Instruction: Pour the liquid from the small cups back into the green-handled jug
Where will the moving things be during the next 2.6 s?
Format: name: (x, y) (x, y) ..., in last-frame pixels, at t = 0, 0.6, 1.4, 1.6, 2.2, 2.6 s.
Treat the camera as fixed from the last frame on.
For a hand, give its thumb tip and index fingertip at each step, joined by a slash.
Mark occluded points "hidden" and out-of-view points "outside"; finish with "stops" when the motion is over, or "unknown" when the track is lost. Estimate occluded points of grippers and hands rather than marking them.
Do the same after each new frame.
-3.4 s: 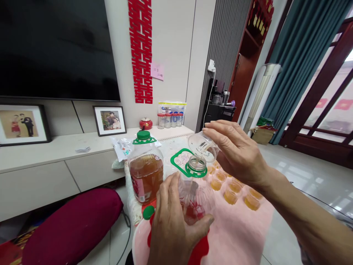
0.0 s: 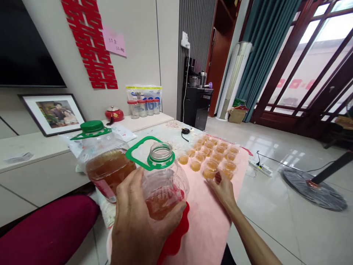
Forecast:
small clear plastic cup: (210, 171) (211, 172) (166, 127) (158, 127) (155, 127) (147, 128)
right hand: (208, 178)/(211, 171) (207, 175)/(211, 165) (178, 141)/(176, 120) (179, 138)/(171, 118) (185, 133)/(170, 115) (184, 130)/(165, 112)

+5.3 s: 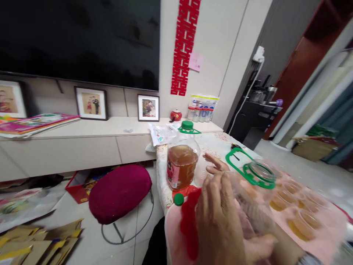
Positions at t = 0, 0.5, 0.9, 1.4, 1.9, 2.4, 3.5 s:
small clear plastic cup: (261, 193) (261, 193) (261, 193) (266, 195) (316, 159) (316, 152) (337, 152)
left hand: (262, 234)/(226, 174) (250, 219)/(223, 174) (251, 217)/(220, 174) (249, 218)/(221, 175) (249, 216)/(225, 175) (243, 217)/(226, 174) (243, 216)/(226, 174)

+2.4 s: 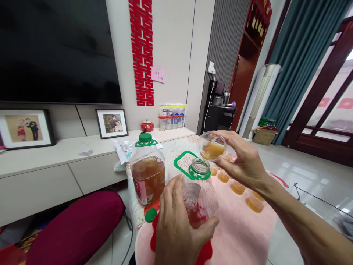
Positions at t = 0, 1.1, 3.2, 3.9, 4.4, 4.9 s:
small clear plastic cup: (211, 173) (211, 173) (211, 173) (211, 173) (212, 174) (220, 152)
left hand: (200, 211)/(181, 176) (200, 210)/(180, 177) (220, 221)/(181, 174) (204, 209)/(179, 177) stops

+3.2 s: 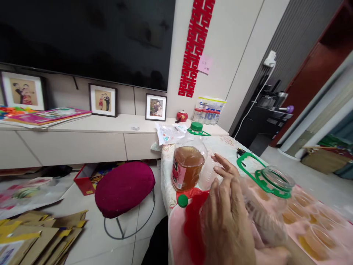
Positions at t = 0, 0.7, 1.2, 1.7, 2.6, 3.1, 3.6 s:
small clear plastic cup: hidden (252, 185) (247, 186) (283, 167) (293, 158) stops
left hand: (278, 249)/(235, 175) (260, 226)/(233, 178) (259, 223)/(232, 178) (260, 223)/(233, 178) (248, 224)/(235, 180) stops

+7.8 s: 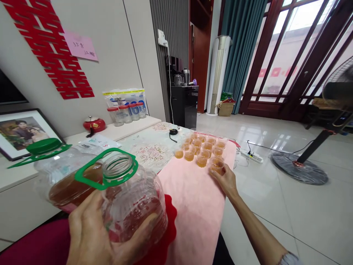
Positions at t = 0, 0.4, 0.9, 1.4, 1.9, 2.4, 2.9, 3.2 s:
open clear jug with green handle: (131, 202) (136, 203) stops
small clear plastic cup: (216, 169) (211, 172) (167, 149) (137, 139) (130, 140) (129, 141) (119, 143) (107, 147)
left hand: (141, 205)/(115, 185) (150, 208)/(114, 187) (145, 208)/(108, 186) (146, 211)/(109, 186) (145, 212)/(111, 185) (146, 209)/(109, 185) stops
right hand: (212, 170)/(216, 163) (206, 177)/(209, 165) (162, 159)/(161, 138) (147, 143)/(127, 127) (146, 139)/(119, 124) (148, 137)/(120, 122) (143, 130)/(108, 123) (128, 134)/(96, 127)

